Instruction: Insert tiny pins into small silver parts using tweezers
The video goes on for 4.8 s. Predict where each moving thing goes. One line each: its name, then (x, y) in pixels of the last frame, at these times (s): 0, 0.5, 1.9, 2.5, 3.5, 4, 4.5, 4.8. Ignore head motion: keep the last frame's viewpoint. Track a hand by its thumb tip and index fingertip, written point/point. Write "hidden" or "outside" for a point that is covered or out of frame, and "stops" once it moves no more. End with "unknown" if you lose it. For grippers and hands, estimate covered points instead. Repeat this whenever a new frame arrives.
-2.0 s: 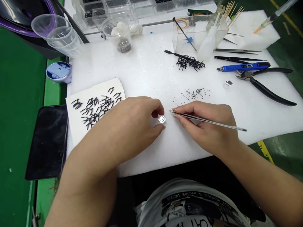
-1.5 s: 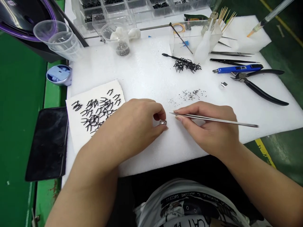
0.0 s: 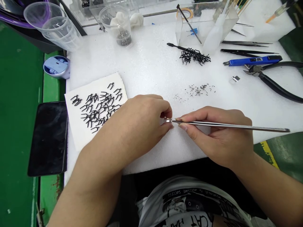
long silver tweezers: (231, 125) (228, 136) (218, 141) (282, 103) (235, 100) (233, 101) (231, 101) (230, 102)
left hand: (169, 121)/(166, 121) (170, 120)/(167, 122) (170, 120)/(169, 124) (167, 122)/(171, 122) (170, 127)/(170, 122) stops
right hand: (184, 125)/(181, 123) (184, 128)/(181, 124) (183, 131)/(184, 132) (209, 100)/(212, 95) (195, 103)/(193, 99) stops

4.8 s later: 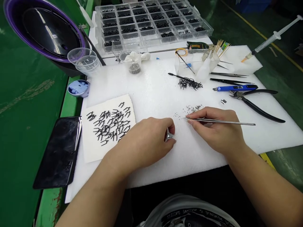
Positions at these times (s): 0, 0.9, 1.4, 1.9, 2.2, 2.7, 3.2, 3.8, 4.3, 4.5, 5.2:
long silver tweezers: (220, 122) (220, 124) (223, 133) (218, 139) (222, 138) (216, 138) (209, 146) (208, 144) (210, 144) (215, 145) (214, 146)
left hand: (172, 139)/(171, 136) (173, 141)/(171, 133) (167, 144)/(169, 136) (173, 141)/(171, 139) (173, 140)/(171, 138) (165, 139)/(169, 140) (162, 141)/(166, 140) (162, 139)/(166, 138) (164, 140)/(167, 138) stops
right hand: (191, 120)/(189, 119) (190, 120)/(187, 118) (194, 130)/(190, 126) (191, 137)/(187, 133) (191, 137)/(188, 134) (187, 138)/(183, 137) (184, 145)/(179, 145) (183, 143)/(178, 143) (184, 142)/(179, 141) stops

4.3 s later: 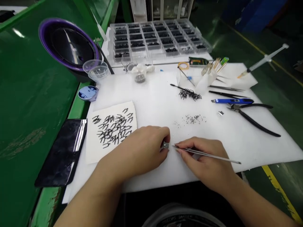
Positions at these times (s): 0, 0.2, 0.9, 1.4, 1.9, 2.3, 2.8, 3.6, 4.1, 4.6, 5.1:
small silver part: (166, 145) (167, 147) (167, 147) (168, 147) (172, 148) (173, 148) (171, 148) (171, 149) (172, 148) (167, 148) (167, 148)
long silver tweezers: (206, 154) (212, 156) (212, 157) (212, 157) (211, 158) (210, 158) (214, 162) (209, 159) (220, 157) (227, 151) (217, 147)
left hand: (163, 148)/(166, 146) (165, 148)/(166, 146) (165, 148)/(166, 145) (166, 148)/(167, 145) (168, 150)/(167, 147) (168, 150)/(167, 148) (167, 150)/(168, 148) (169, 150)/(171, 151) (170, 148)/(172, 149) (165, 130)/(169, 131) unknown
right hand: (182, 151)/(177, 150) (181, 151)/(178, 149) (181, 151)/(178, 149) (184, 152)/(182, 149) (183, 154)/(181, 152) (183, 154)/(181, 153) (182, 155)/(180, 154) (183, 158)/(179, 155) (187, 157)/(187, 156) (236, 148)/(233, 147) (236, 142)/(231, 141)

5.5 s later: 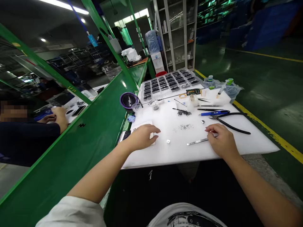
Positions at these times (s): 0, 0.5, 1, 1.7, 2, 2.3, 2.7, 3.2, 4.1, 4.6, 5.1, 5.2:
small silver part: (168, 141) (168, 141) (168, 141) (168, 141) (168, 141) (168, 141) (168, 141) (168, 141) (168, 141) (168, 141) (170, 118) (171, 114)
tangled pile of small black pieces: (184, 113) (184, 113) (184, 113) (187, 112) (184, 113) hidden hidden hidden (174, 118) stops
left hand: (157, 136)/(160, 133) (148, 129)/(149, 128) (174, 117)/(174, 113) (189, 113)/(185, 111) (182, 116)/(181, 115) (184, 120)/(188, 114) (178, 119)/(181, 115) (177, 119)/(179, 118) (179, 111)/(176, 111) (166, 140)/(167, 133) (170, 120)/(171, 117) (173, 115)/(172, 112)
right hand: (210, 134)/(206, 132) (208, 135)/(204, 135) (207, 135)/(204, 135) (209, 134)/(204, 133) (210, 134)/(205, 134) (209, 133)/(205, 133) (209, 133)/(204, 132) (210, 128)/(206, 124) (207, 121)/(205, 122) (181, 109)/(178, 109) (178, 107)/(177, 105) (176, 107)/(175, 107)

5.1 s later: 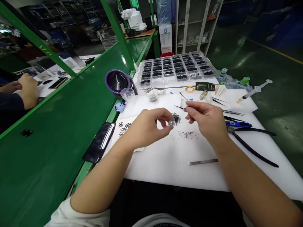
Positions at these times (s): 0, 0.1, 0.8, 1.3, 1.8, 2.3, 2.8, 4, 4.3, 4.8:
small silver part: (171, 123) (174, 117) (172, 123) (172, 122) (172, 121) (173, 122) (172, 120) (174, 124) stops
left hand: (171, 128)/(172, 123) (176, 120)/(175, 115) (172, 125)/(172, 121) (171, 124)/(172, 120) (171, 124)/(172, 120) (172, 124)/(174, 119) (172, 123)/(171, 118) (171, 123)/(171, 122) stops
right hand: (186, 110)/(184, 105) (183, 110)/(181, 109) (178, 116)/(176, 117) (179, 116)/(178, 119) (180, 114)/(179, 115) (179, 115)/(178, 113) (180, 120)/(177, 118) (180, 126)/(176, 124) stops

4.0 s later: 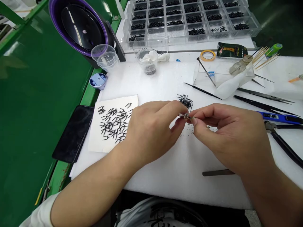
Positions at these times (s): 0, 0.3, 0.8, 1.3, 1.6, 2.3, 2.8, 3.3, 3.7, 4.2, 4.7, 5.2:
left hand: (181, 116)/(183, 114) (181, 117)/(182, 115) (181, 117)/(182, 115) (182, 116)/(184, 118) (181, 117)/(184, 117) (182, 116)/(185, 116) (180, 117)/(184, 117) (177, 118)/(185, 117) (179, 117)/(187, 111) (179, 118)/(189, 110) stops
right hand: (196, 122)/(190, 119) (194, 122)/(189, 119) (194, 122)/(189, 120) (194, 122)/(190, 121) (192, 122)/(187, 122) (191, 121)/(184, 120) (189, 120)/(184, 121) (191, 121)/(185, 122) (190, 123)/(186, 125) (189, 124)/(186, 127) stops

